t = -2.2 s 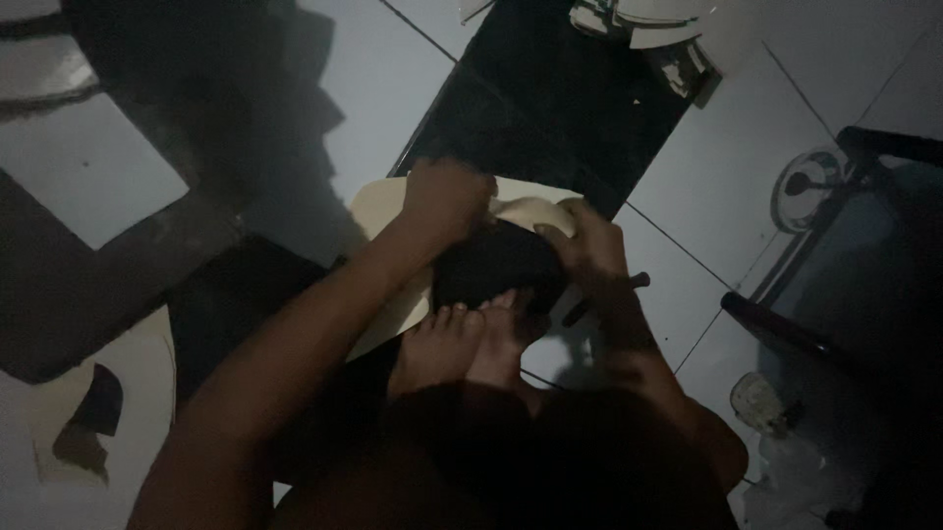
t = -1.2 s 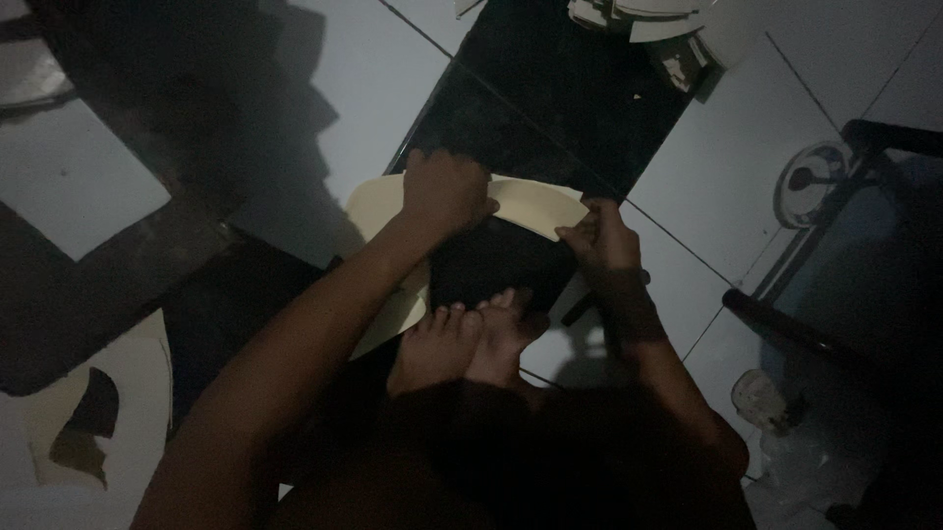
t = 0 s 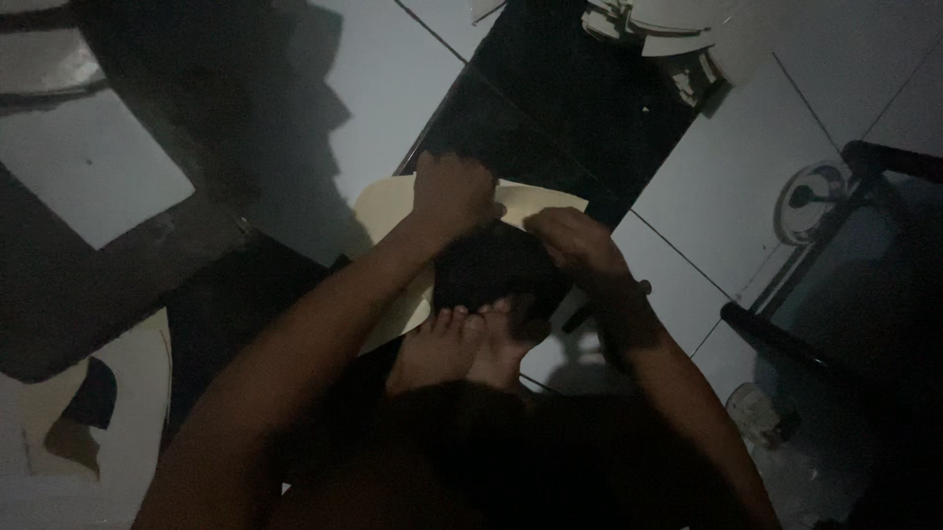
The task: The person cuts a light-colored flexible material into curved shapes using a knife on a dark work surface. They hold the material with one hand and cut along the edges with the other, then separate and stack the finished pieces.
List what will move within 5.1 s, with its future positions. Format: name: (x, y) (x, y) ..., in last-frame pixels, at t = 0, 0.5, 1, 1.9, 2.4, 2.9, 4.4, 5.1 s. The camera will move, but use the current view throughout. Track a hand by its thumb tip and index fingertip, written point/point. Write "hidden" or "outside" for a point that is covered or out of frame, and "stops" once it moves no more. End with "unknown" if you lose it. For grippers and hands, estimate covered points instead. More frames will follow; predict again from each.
cream U-shaped flexible sheet: (438, 218) (433, 216) (432, 211) (433, 205) (437, 203) (432, 199) (429, 198) (459, 158)
left hand: (500, 215)/(483, 201) (462, 196)/(452, 194) (428, 199)/(409, 172) (419, 244)/(425, 225) (436, 203)/(419, 198) (430, 187)/(400, 180) (415, 188)/(386, 189) (425, 158)/(404, 125)
right hand: (534, 232)/(527, 219) (510, 218)/(502, 207) (466, 213)/(450, 200) (464, 209)/(459, 195) (487, 214)/(457, 204) (454, 229)/(439, 205) (476, 193)/(470, 171) (530, 216)/(536, 212)

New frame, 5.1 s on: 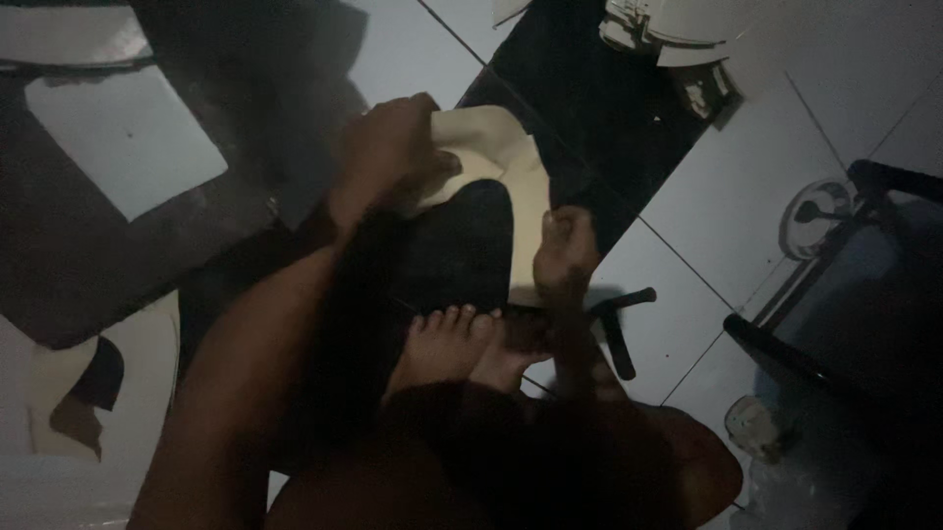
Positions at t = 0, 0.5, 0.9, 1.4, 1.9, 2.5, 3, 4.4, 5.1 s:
cream U-shaped flexible sheet: (486, 155) (507, 171) (487, 176) (502, 175) (484, 159) (481, 162) (480, 161) (515, 181) (509, 227)
left hand: (454, 151)/(436, 118) (468, 193)/(466, 185) (456, 215)/(448, 174) (480, 198)/(469, 180) (467, 170)/(442, 162) (466, 170)/(442, 165) (465, 164)/(440, 164) (510, 171)/(506, 157) (481, 208)/(477, 195)
right hand: (550, 216)/(556, 213) (515, 220)/(519, 192) (515, 204)/(505, 187) (517, 208)/(546, 178) (510, 194)/(512, 184) (498, 192)/(491, 179) (512, 173)/(508, 145) (516, 238)/(529, 245) (517, 224)/(520, 224)

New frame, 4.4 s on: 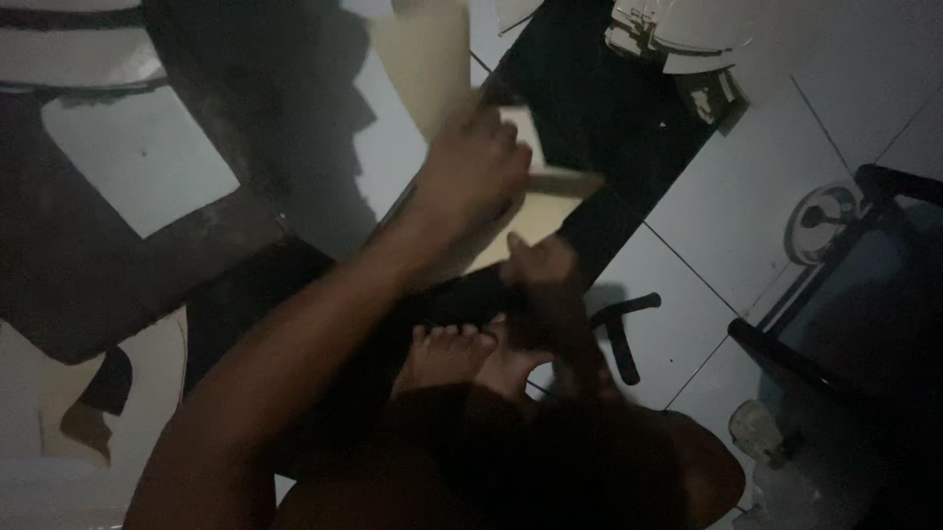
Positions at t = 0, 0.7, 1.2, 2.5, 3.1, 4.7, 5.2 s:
cream U-shaped flexible sheet: (516, 184) (511, 230) (506, 221) (492, 218) (481, 213) (498, 221) (503, 224)
left hand: (511, 175)/(506, 161) (482, 212)/(478, 199) (451, 211)/(450, 204) (396, 217)/(379, 191) (350, 229)/(323, 200) (426, 219)/(429, 171) (403, 212)/(390, 202)
right hand: (519, 242)/(531, 248) (519, 228)/(522, 227) (506, 226)/(514, 224) (457, 199)/(446, 191) (416, 205)/(402, 205) (503, 191)/(507, 152) (588, 333)/(609, 305)

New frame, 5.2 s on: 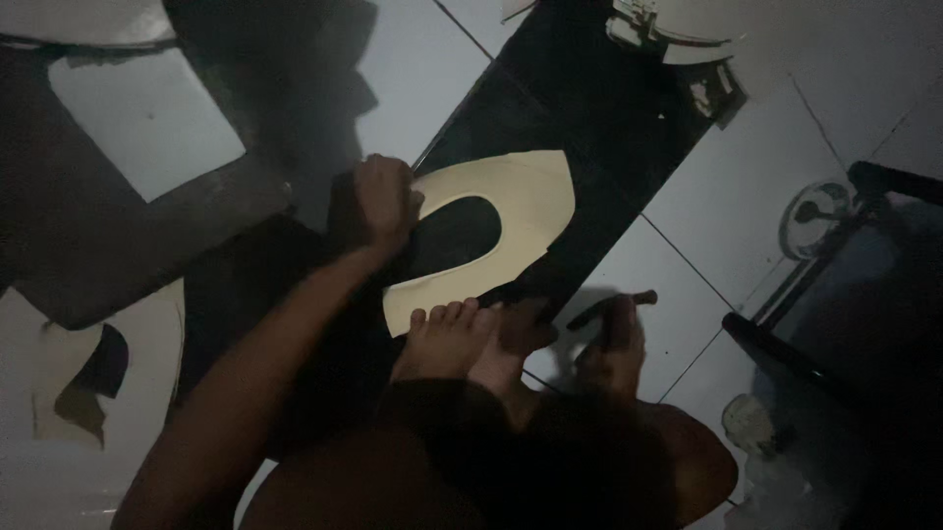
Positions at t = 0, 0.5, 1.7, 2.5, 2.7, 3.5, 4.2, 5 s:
cream U-shaped flexible sheet: (513, 213) (532, 81) (501, 94) (501, 91) (508, 95) (498, 89) (559, 184) (516, 240)
small dark hammer: (611, 311) (640, 325) (524, 266) (518, 259) (540, 220) (556, 193) (585, 232) (561, 249)
left hand: (414, 196)/(401, 185) (431, 153)/(434, 138) (456, 281)/(483, 253) (457, 286)/(478, 256) (465, 283)/(472, 264) (500, 224)/(493, 212) (504, 259)/(522, 217) (494, 261)/(512, 232)
right hand: (591, 325)/(613, 299) (626, 331)/(654, 302) (504, 256)/(501, 230) (499, 259)/(506, 232) (525, 216)/(526, 201) (531, 181)/(528, 172) (565, 221)/(564, 201) (538, 245)/(541, 226)

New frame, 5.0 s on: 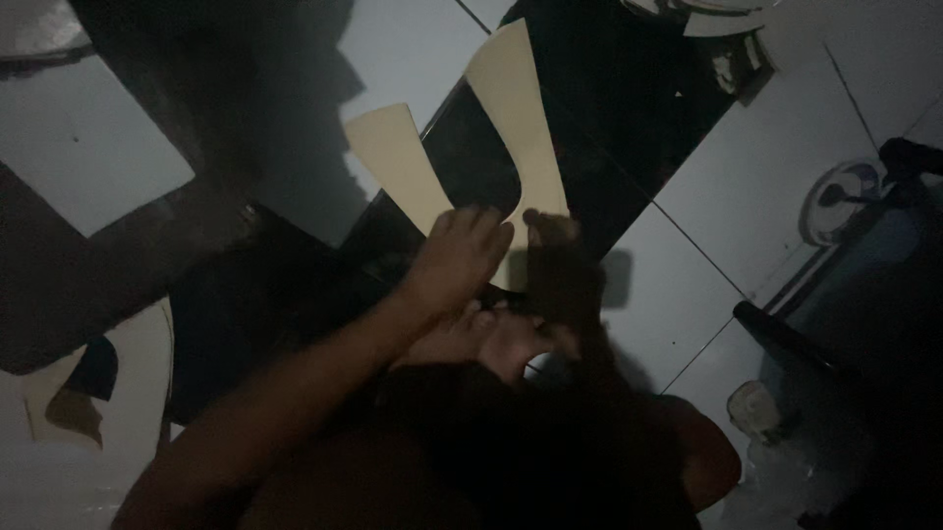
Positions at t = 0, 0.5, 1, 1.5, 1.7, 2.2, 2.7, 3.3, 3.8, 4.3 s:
cream U-shaped flexible sheet: (508, 233) (509, 229) (509, 236) (508, 245) (506, 249) (504, 242) (504, 248) (465, 245) (452, 243) (462, 240)
small dark hammer: (557, 238) (552, 211) (558, 197) (566, 226) (556, 244) (529, 274) (643, 284) (559, 243) (588, 148) (613, 134)
left hand: (486, 256)/(504, 224) (482, 255)/(493, 226) (476, 244)/(476, 234) (467, 262)/(480, 230) (474, 276)/(480, 223) (470, 282)/(476, 232) (473, 222)/(464, 218) (487, 269)/(502, 246) (503, 258)/(497, 245) (500, 269)/(526, 238)
right hand: (532, 236)/(535, 215) (521, 206)/(529, 183) (531, 198)/(530, 191) (539, 220)/(539, 204) (516, 241)/(537, 213) (486, 288)/(490, 257) (591, 264)/(592, 253) (539, 242)/(545, 216) (560, 136)/(559, 135) (602, 121)/(586, 116)

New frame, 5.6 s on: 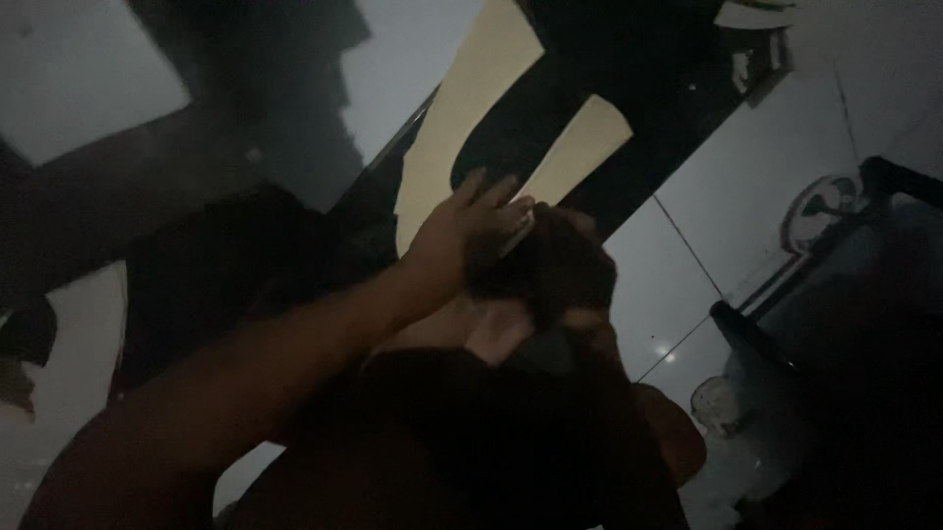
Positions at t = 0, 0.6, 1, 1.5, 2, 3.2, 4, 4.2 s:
cream U-shaped flexible sheet: (449, 225) (455, 224) (438, 211) (439, 216) (439, 223) (453, 219) (437, 178) (434, 161)
small dark hammer: (567, 238) (488, 241) (474, 182) (543, 44) (619, 34) (471, 217) (553, 157) (573, 102)
left hand: (507, 241)/(541, 207) (432, 278)/(445, 243) (437, 288)/(437, 225) (417, 250)/(420, 231) (427, 277)/(417, 234) (436, 276)/(447, 230) (408, 226)/(421, 186) (391, 204)/(403, 165)
right hand: (547, 244)/(549, 214) (456, 244)/(448, 226) (436, 178)/(441, 175) (518, 35)/(523, 49) (569, 37)/(579, 47) (438, 216)/(429, 203) (513, 152)/(534, 141) (529, 99)/(541, 93)

